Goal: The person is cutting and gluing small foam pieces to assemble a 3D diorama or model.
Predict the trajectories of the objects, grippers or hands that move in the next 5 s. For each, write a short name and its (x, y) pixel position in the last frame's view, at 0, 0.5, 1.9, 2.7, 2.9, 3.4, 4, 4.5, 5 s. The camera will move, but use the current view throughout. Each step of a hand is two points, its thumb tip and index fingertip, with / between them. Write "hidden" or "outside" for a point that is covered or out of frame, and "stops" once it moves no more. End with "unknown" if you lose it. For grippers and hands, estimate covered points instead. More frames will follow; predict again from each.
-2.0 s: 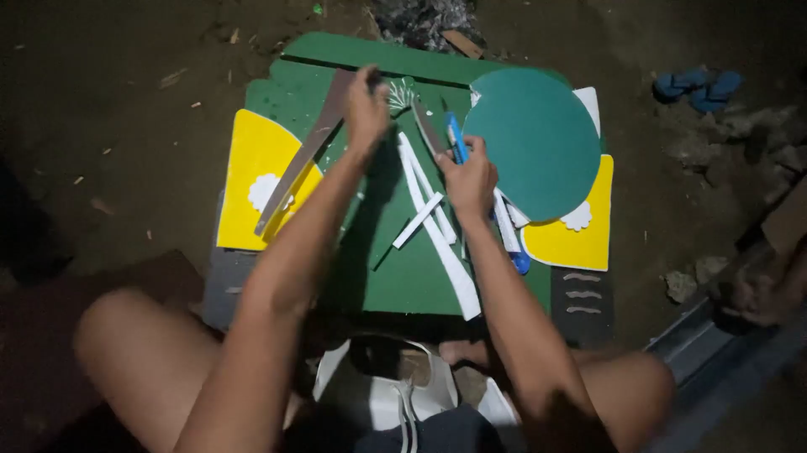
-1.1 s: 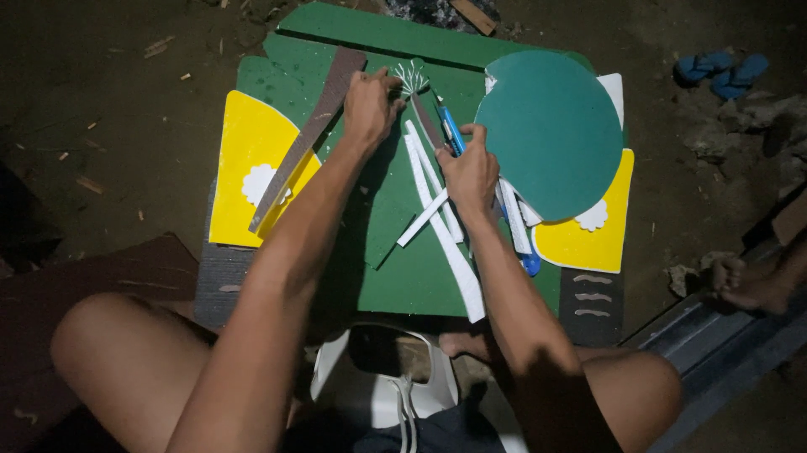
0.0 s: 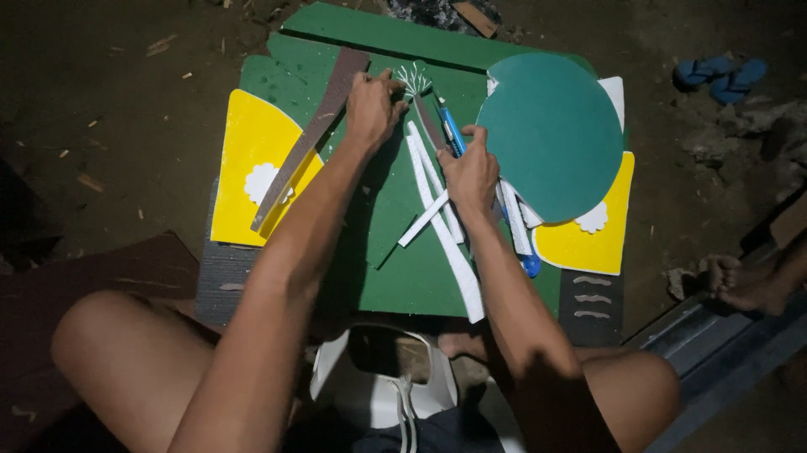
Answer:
blue utility knife: (451, 128) (450, 129) (475, 204) (492, 193) (550, 190) (457, 236) (440, 242) (468, 215) (417, 250)
green foam piece: (372, 240) (372, 240) (367, 204) (365, 218) (375, 220) (383, 217) (390, 214) (402, 218) (400, 208)
short white foam strip: (424, 218) (424, 218) (424, 218) (515, 197) (566, 194) (544, 217) stops
curved brown foam tree trunk: (430, 127) (429, 127) (447, 159) stops
left hand: (401, 107)/(403, 86) (399, 106)/(394, 75) (375, 205)/(358, 186) (354, 216)/(344, 204) (373, 217)/(350, 199) (371, 216)/(351, 200) (379, 221)/(365, 206) (401, 223)/(378, 203) (388, 217)/(377, 202)
right hand: (444, 155)/(466, 133) (442, 155)/(466, 131) (456, 219)/(466, 214) (475, 209)/(489, 201) (530, 204)/(548, 207) (457, 252)/(458, 237) (437, 257)/(442, 239) (453, 228)/(470, 209) (417, 271)/(425, 242)

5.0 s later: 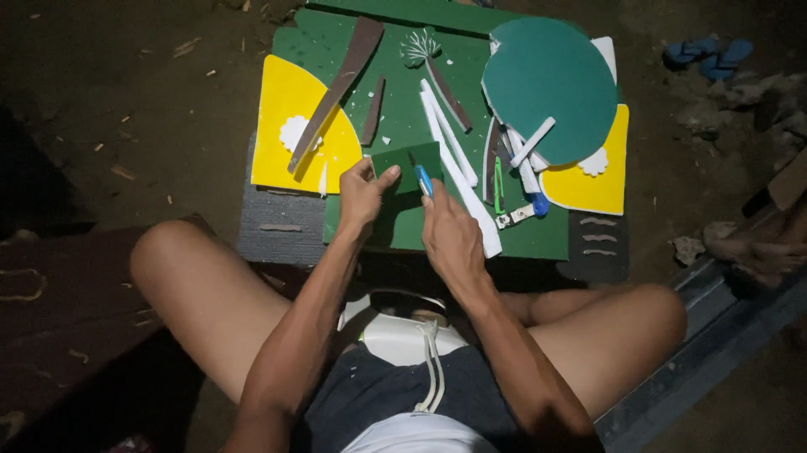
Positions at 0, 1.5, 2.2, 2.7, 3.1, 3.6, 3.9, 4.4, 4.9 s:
blue utility knife: (425, 184) (434, 204) (432, 209) (469, 177) (429, 164) (436, 169) (520, 153) (441, 171) (426, 167)
green foam piece: (407, 169) (421, 174) (415, 175) (388, 172) (353, 154) (361, 158) (374, 165) (387, 170) (392, 173)
small square green foam offcut: hidden hidden (440, 174) (422, 177) (409, 179) (417, 172) (502, 157) stops
left hand: (397, 172)/(387, 162) (413, 180)/(401, 170) (410, 177)/(398, 167) (385, 159)/(362, 157) (347, 157)/(329, 152) (357, 160)/(343, 152) (372, 167)/(361, 158) (385, 170)/(376, 160) (387, 174)/(375, 160)
right hand: (425, 199)/(431, 180) (436, 218)/(440, 210) (434, 225)/(438, 217) (469, 192)/(474, 184) (407, 183)/(436, 166) (418, 189)/(445, 161) (492, 174)/(528, 154) (448, 190)/(446, 164) (448, 189)/(427, 167)

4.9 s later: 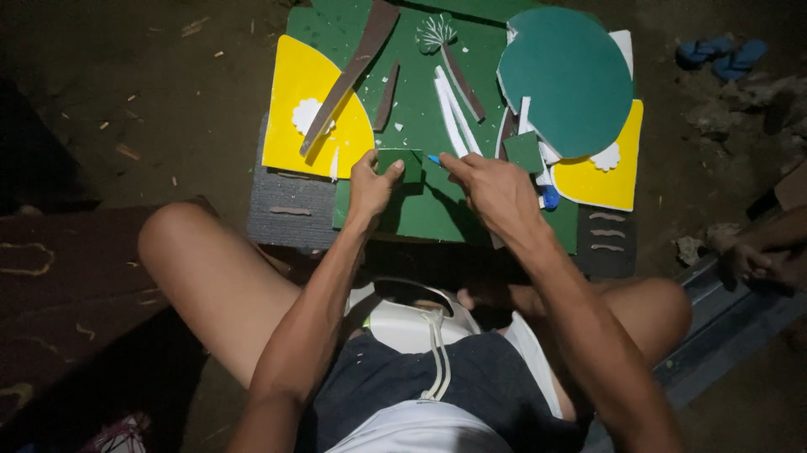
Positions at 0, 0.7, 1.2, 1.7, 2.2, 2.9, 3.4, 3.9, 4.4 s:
right hand: (459, 183)/(438, 160) (454, 172)/(441, 156) (453, 173)/(437, 156) (449, 186)/(445, 175) (448, 180)/(444, 170) (455, 191)/(451, 172) (456, 193)/(447, 178) (446, 188)/(436, 178) (446, 189)/(441, 181)

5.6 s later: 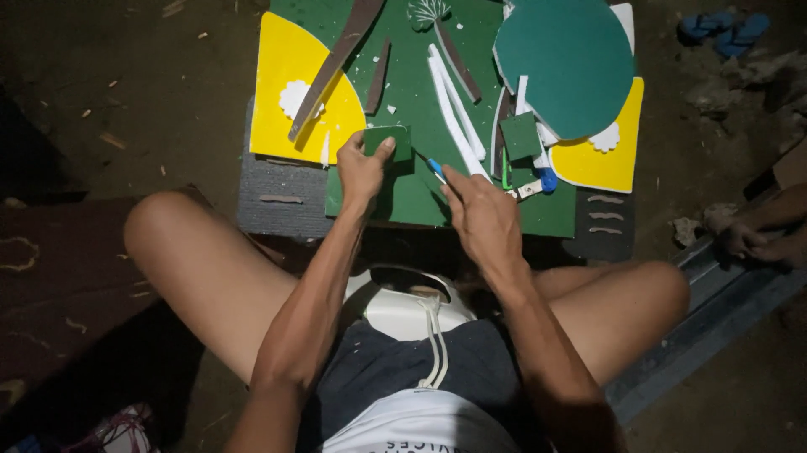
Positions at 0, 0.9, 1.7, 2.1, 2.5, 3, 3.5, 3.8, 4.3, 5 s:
blue utility knife: (436, 169) (426, 165) (436, 160) (429, 158) (427, 154) (433, 157) (432, 163) (431, 166) (449, 170) (433, 169)
left hand: (391, 140)/(380, 132) (388, 143)/(379, 134) (390, 141)/(378, 133) (391, 138)/(379, 131) (393, 140)/(381, 135) (400, 151)/(389, 136) (398, 148)/(387, 134) (402, 152)/(392, 138) (389, 145)/(376, 133) (393, 144)/(380, 130)
right hand: (447, 193)/(444, 172) (447, 188)/(431, 170) (445, 180)/(443, 160) (439, 178)/(434, 166) (438, 174)/(434, 169) (443, 176)/(445, 175) (442, 173)/(440, 166) (441, 176)/(435, 173) (463, 184)/(462, 172) (445, 192)/(439, 176)

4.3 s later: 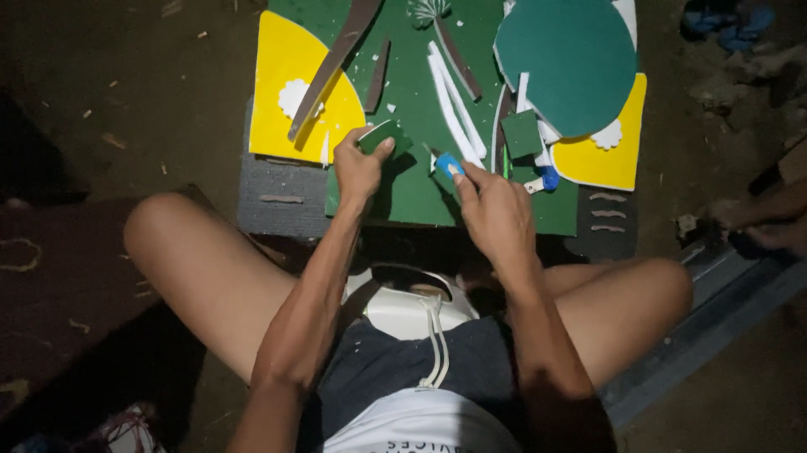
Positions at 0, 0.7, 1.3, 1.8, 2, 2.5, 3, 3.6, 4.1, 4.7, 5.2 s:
blue utility knife: (449, 166) (433, 165) (426, 158) (456, 158) (442, 151) (431, 146) (421, 146) (424, 156) (418, 153) (461, 141) (456, 140)
green foam piece: (383, 140) (386, 139) (390, 136) (375, 124) (384, 129) (387, 131) stops
left hand: (388, 141)/(375, 130) (392, 140)/(379, 126) (396, 139)/(384, 124) (379, 125)/(364, 117) (385, 133)/(372, 123) (389, 134)/(375, 123) (384, 136)/(370, 127) (389, 134)/(375, 127) (391, 135)/(377, 131) (398, 135)/(382, 122) (395, 136)/(378, 103)
right hand: (463, 181)/(462, 169) (445, 189)/(439, 172) (441, 181)/(434, 163) (464, 182)/(462, 159) (451, 173)/(449, 150) (440, 162)/(437, 147) (432, 165)/(427, 153) (431, 168)/(430, 160) (425, 162)/(426, 159) (440, 160)/(462, 143) (443, 157)/(462, 142)

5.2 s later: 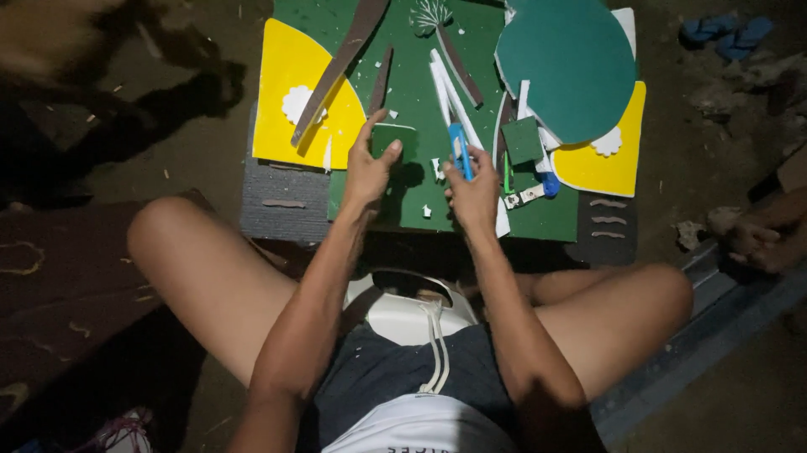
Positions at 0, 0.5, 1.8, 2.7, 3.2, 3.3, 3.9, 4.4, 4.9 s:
blue utility knife: (460, 150) (448, 139) (463, 137) (462, 151) (446, 156) (443, 158) (435, 158) stops
green foam piece: (393, 143) (413, 151) (420, 162) (403, 154) stops
left hand: (401, 145)/(384, 112) (416, 148)/(398, 134) (400, 149)/(396, 148) (402, 153)/(395, 140) stops
right hand: (448, 166)/(466, 151) (431, 154)/(448, 144) (443, 158)/(464, 142) (466, 167)/(465, 142) (460, 175)/(453, 153) (457, 179)/(449, 156) (452, 180)/(444, 165) (446, 175)/(455, 178) (438, 179)/(449, 183)

